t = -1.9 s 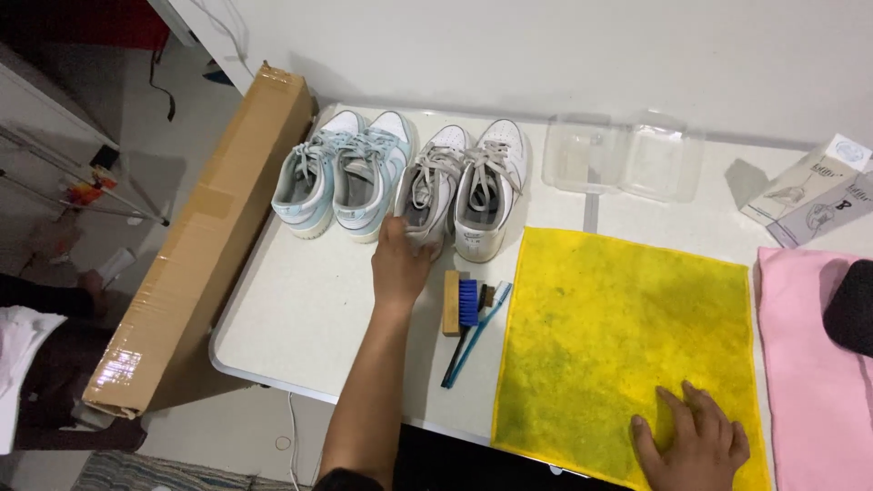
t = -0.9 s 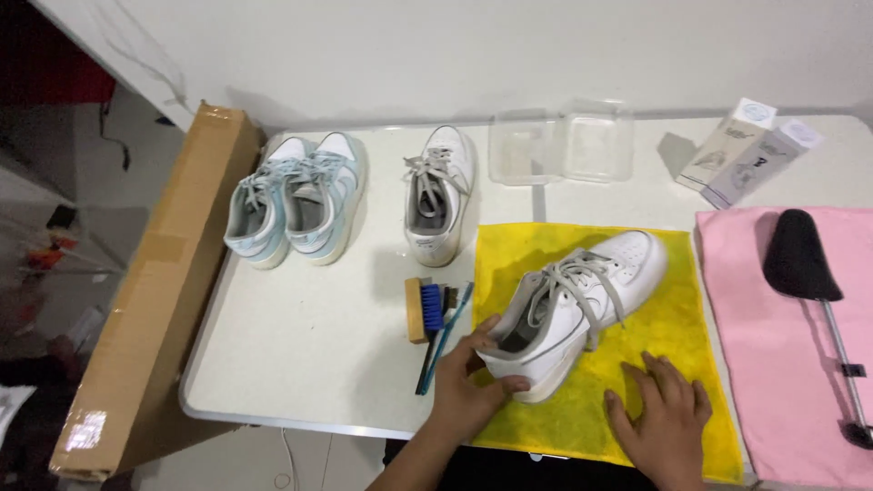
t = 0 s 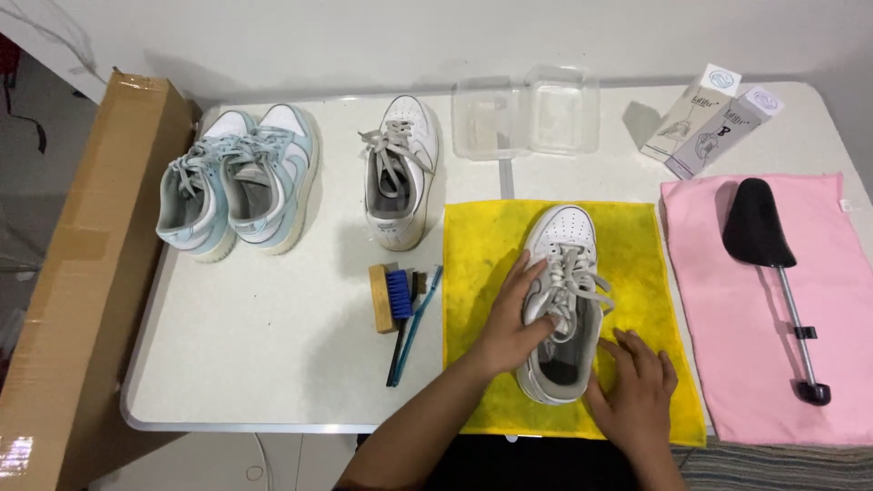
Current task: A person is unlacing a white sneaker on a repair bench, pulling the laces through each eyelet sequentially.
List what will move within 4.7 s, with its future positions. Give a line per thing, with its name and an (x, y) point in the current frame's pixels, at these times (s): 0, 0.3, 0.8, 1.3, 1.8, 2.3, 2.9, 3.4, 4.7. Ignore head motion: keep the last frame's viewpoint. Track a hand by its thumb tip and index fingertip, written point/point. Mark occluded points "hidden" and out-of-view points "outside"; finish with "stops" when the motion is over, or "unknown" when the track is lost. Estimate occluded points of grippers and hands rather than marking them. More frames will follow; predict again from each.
white sneaker: (561, 303) (527, 284) (532, 279) (533, 282) (529, 285) (536, 287) (604, 300) (583, 318) (537, 324)
grey-white shoelace: (569, 282) (516, 245) (531, 270) (531, 273) (528, 272) (544, 266) (610, 248) (588, 279) (551, 305)
left hand: (553, 319)/(546, 260) (480, 289)/(484, 256) (501, 306)/(500, 261) (505, 310)/(504, 263) (504, 308)/(501, 259) (501, 282)/(503, 258) (503, 277)/(475, 237) (489, 266)/(478, 238) (546, 328)/(548, 310)
right hand: (587, 375)/(602, 344) (585, 373)/(599, 344) (585, 374)/(600, 345) (585, 375)/(599, 346) (586, 375)/(600, 347) (556, 397)/(594, 335) (665, 374)/(670, 335) (655, 411)/(669, 356) (564, 327)/(555, 299)

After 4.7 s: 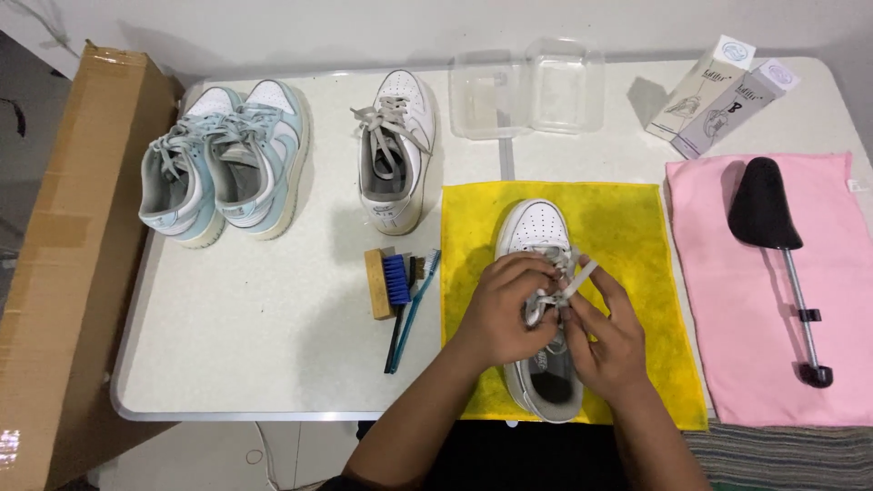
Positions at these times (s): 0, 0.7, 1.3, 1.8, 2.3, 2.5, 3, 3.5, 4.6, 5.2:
grey-white shoelace: (557, 289) (548, 290) (561, 299) (566, 290) (583, 282) (577, 285) (569, 289) (557, 276) (554, 289) (548, 268)
left hand: (550, 313)/(552, 294) (539, 302)/(542, 287) (540, 303)/(544, 283) (550, 304)/(559, 283) (550, 300)/(553, 285) (553, 298)/(563, 280) (572, 307)/(576, 270) (535, 275)/(549, 261) (426, 320)/(493, 294) (551, 316)/(567, 281)
right hand: (569, 311)/(560, 282) (553, 320)/(550, 287) (559, 329)/(559, 289) (588, 308)/(578, 287) (801, 266)/(790, 267) (633, 294)/(644, 278) (580, 300)/(578, 271) (571, 294)/(561, 292) (844, 357)/(810, 357) (558, 327)/(572, 276)

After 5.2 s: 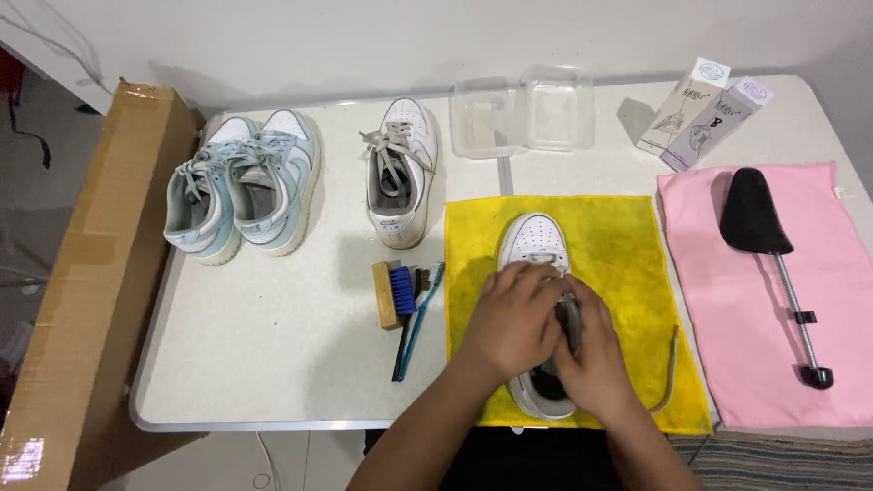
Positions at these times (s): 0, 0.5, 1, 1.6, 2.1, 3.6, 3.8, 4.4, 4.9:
left hand: (550, 319)/(564, 285) (547, 293)/(556, 286) (566, 319)/(565, 285) (471, 218)/(472, 217) (556, 293)/(570, 291) (517, 253)/(518, 259) (510, 251)/(503, 270) (545, 335)/(545, 280) (541, 331)/(533, 268)
right hand: (557, 330)/(569, 281) (569, 324)/(572, 279) (574, 325)/(575, 279) (574, 323)/(571, 280) (576, 324)/(571, 281) (576, 325)/(581, 294) (572, 323)/(575, 294) (566, 323)/(569, 290) (546, 295)/(549, 294)

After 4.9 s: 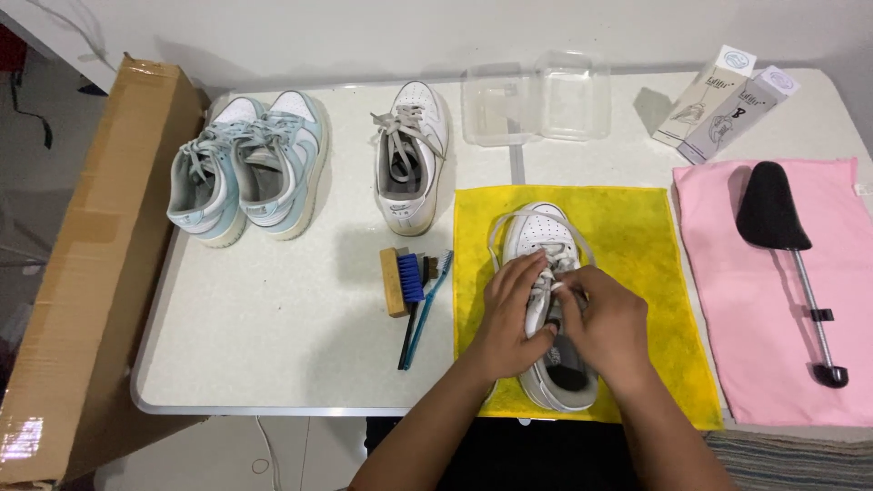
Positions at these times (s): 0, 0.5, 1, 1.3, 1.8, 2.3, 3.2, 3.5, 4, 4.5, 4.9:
left hand: (552, 323)/(546, 258) (543, 326)/(541, 259) (548, 324)/(543, 261) (544, 326)/(540, 262) (546, 326)/(542, 262) (543, 326)/(540, 262) (551, 323)/(532, 276) (549, 322)/(536, 291) (546, 316)/(533, 283) (549, 316)/(544, 287) (549, 318)/(540, 287)
right hand: (557, 286)/(560, 286) (561, 305)/(554, 274) (623, 272)/(620, 275) (591, 275)/(633, 250) (590, 279)/(596, 280) (569, 297)/(574, 278) (597, 285)/(599, 291) (592, 284)/(595, 289) (591, 285)/(594, 287) (598, 284)/(602, 290) (598, 286)/(602, 289)

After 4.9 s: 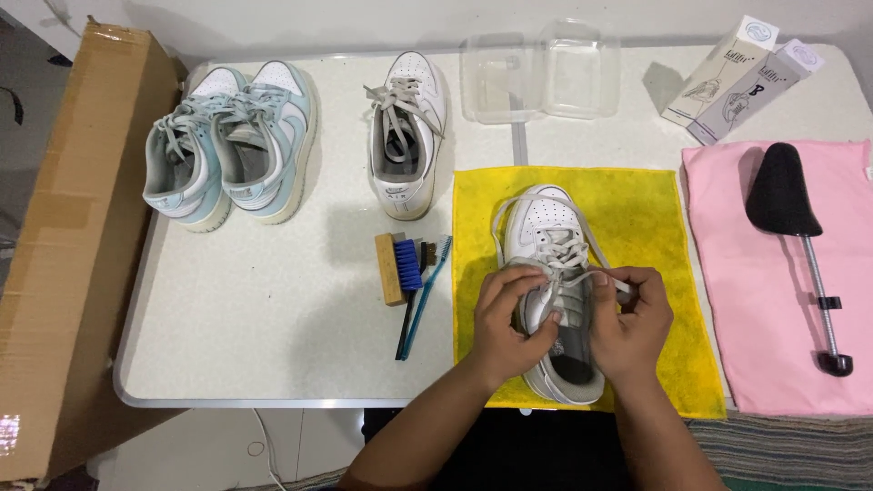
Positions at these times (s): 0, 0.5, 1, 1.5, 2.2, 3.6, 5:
grey-white shoelace: (565, 262) (565, 261) (565, 260) (564, 258) (567, 257) (551, 267) (555, 242)
left hand: (555, 309)/(546, 277) (555, 309)/(550, 281) (554, 310)/(547, 282) (554, 311)/(548, 282) (556, 315)/(542, 266) (462, 302)/(486, 262) (585, 265)/(587, 269)
right hand: (606, 276)/(611, 278) (610, 275)/(614, 279) (588, 283)/(604, 271) (570, 289)/(568, 280) (604, 288)/(611, 284) (608, 284)/(618, 281) (599, 289)/(612, 246)

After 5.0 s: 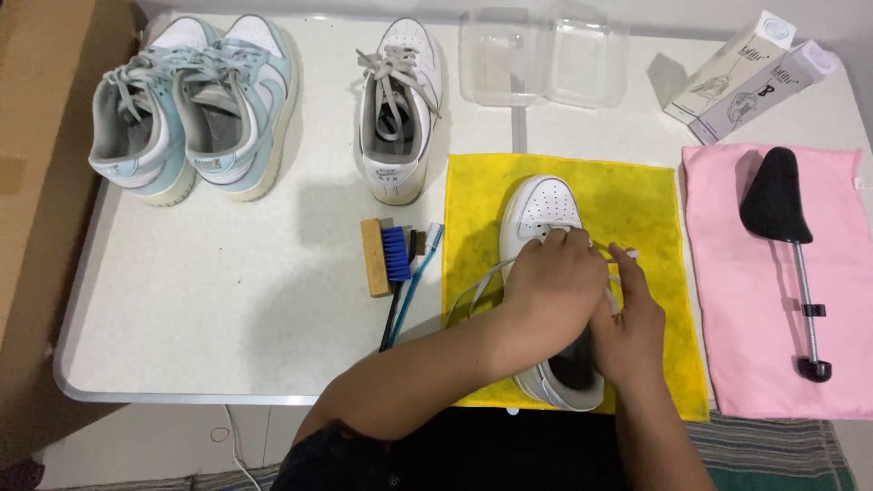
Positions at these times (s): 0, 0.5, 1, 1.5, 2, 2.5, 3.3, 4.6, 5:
grey-white shoelace: (557, 237) (566, 249) (572, 249) (560, 240) (570, 253) (580, 257) (567, 254) (577, 262) (561, 245)
left hand: (587, 264)/(588, 268) (584, 283)/(576, 263) (586, 253)/(586, 236) (589, 271)/(581, 265) (573, 273)/(570, 262) (590, 269)/(594, 252) (567, 251)/(574, 246) (574, 273)/(577, 270) (590, 293)/(589, 281)
right hand: (599, 289)/(614, 245) (598, 279)/(603, 259) (612, 276)/(598, 262) (609, 280)/(592, 267) stops

